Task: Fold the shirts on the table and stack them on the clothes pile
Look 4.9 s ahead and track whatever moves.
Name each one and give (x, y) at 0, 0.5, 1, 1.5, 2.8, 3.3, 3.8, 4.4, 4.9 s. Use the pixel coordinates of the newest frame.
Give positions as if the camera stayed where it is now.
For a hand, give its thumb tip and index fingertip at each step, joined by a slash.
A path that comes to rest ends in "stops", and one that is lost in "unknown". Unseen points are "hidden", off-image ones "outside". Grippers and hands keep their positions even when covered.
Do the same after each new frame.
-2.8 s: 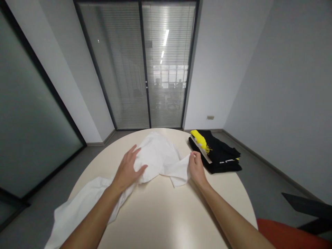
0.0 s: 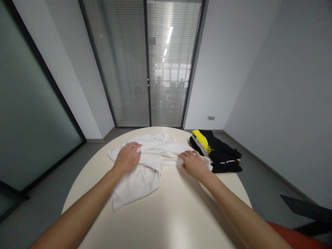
white T-shirt: (150, 163) (155, 161) (159, 161) (159, 151) (155, 172) (161, 176) (160, 187) (158, 192) (155, 187)
left hand: (139, 153)/(140, 147) (131, 147)/(134, 146) (153, 163)/(155, 162) (114, 146)/(115, 142) (151, 189)/(155, 174) (149, 208)/(162, 191) outside/(171, 247) (147, 178)/(147, 165) (136, 156)/(134, 152)
right hand: (185, 161)/(180, 157) (189, 151)/(185, 149) (186, 159)/(182, 159) (204, 144)/(200, 142) (188, 182)/(181, 176) (203, 170)/(199, 171) (200, 247)/(196, 234) (171, 183)/(170, 162) (169, 168)/(171, 160)

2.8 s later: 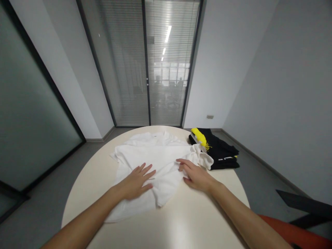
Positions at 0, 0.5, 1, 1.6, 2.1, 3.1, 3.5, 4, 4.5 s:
white T-shirt: (156, 169) (161, 173) (160, 183) (159, 189) (155, 184) (153, 176) (152, 180) stops
left hand: (151, 185)/(155, 172) (150, 203)/(162, 188) outside/(172, 239) (148, 176)/(147, 163) (136, 154)/(134, 151) (139, 148)/(136, 141) (139, 152)/(137, 146) (156, 158)/(153, 149) (155, 158)/(153, 150)
right hand: (188, 178)/(180, 173) (202, 167)/(197, 168) (199, 239)/(195, 227) (171, 180)/(169, 160) (169, 166)/(170, 158) (167, 143)/(169, 138) (185, 143)/(187, 141) (182, 135)/(183, 133) (190, 134)/(189, 131)

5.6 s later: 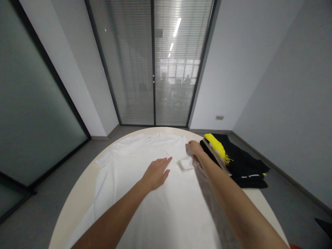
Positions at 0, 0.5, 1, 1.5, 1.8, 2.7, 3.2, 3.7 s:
left hand: (169, 170)/(172, 160) (169, 151)/(170, 152) (165, 154)/(167, 150) (165, 154)/(166, 152) (176, 162)/(172, 153) (177, 165)/(173, 154) (174, 167)/(167, 156) (174, 165)/(169, 155)
right hand: (187, 145)/(188, 146) (188, 143)/(187, 144) (184, 144)/(185, 147) (184, 142)/(185, 144) (185, 141)/(189, 139) (185, 157)/(185, 150) (192, 154)/(195, 154) (190, 155)/(192, 154)

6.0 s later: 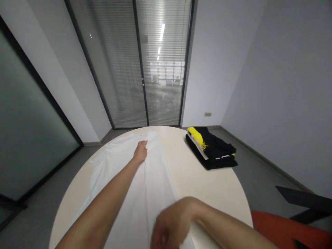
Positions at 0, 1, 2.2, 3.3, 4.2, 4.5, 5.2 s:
white T-shirt: (135, 187) (147, 177) (153, 179) stops
left hand: (145, 149)/(147, 141) (163, 144)/(162, 140) outside/(182, 219) (119, 147)/(117, 146) (107, 153)/(102, 156) (102, 152)/(97, 153) (101, 157)/(101, 153)

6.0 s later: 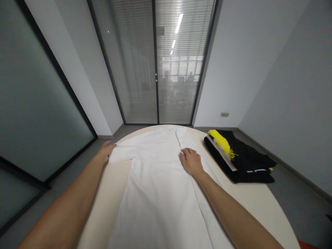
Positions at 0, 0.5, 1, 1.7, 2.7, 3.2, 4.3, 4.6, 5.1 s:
white T-shirt: (166, 183) (166, 184) (167, 183) (165, 184) (163, 176) (163, 177) (169, 176) (172, 179) (184, 182)
left hand: (116, 145)/(113, 143) (118, 144)/(116, 134) (147, 152)/(148, 133) (132, 157)/(133, 155) (133, 158)/(135, 158) (134, 156)/(131, 157) (139, 169)/(135, 166) (142, 181)/(142, 174) (174, 205)/(177, 191)
right hand: (181, 153)/(181, 152) (181, 154)/(182, 152) (181, 154)/(181, 152) (163, 148)/(164, 149) (156, 137)/(156, 136) (146, 139)/(149, 138) (136, 148)/(140, 146) (144, 141)/(145, 143) (169, 143)/(169, 143)

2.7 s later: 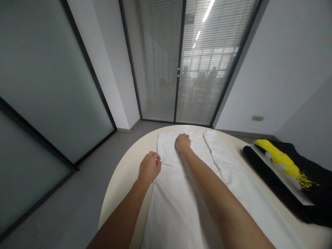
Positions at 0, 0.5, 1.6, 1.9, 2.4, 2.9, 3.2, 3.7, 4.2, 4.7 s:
white T-shirt: (189, 185) (190, 187) (199, 189) (205, 194) (222, 203) (224, 204) (229, 211) (235, 230) (235, 225) (235, 223)
left hand: (157, 160)/(159, 160) (159, 158)/(155, 158) (165, 175)/(160, 170) (173, 193)/(172, 183) (217, 237)/(219, 217) outside/(232, 236) outside (202, 215)/(204, 209) (186, 173)/(184, 172) (183, 169)/(182, 169)
right hand: (181, 138)/(180, 137) (170, 140)/(172, 139) (160, 149)/(163, 146) (169, 142)/(169, 144) (198, 149)/(197, 148) (203, 152)/(201, 146) (207, 155)/(203, 148) (223, 193)/(210, 184) outside outside

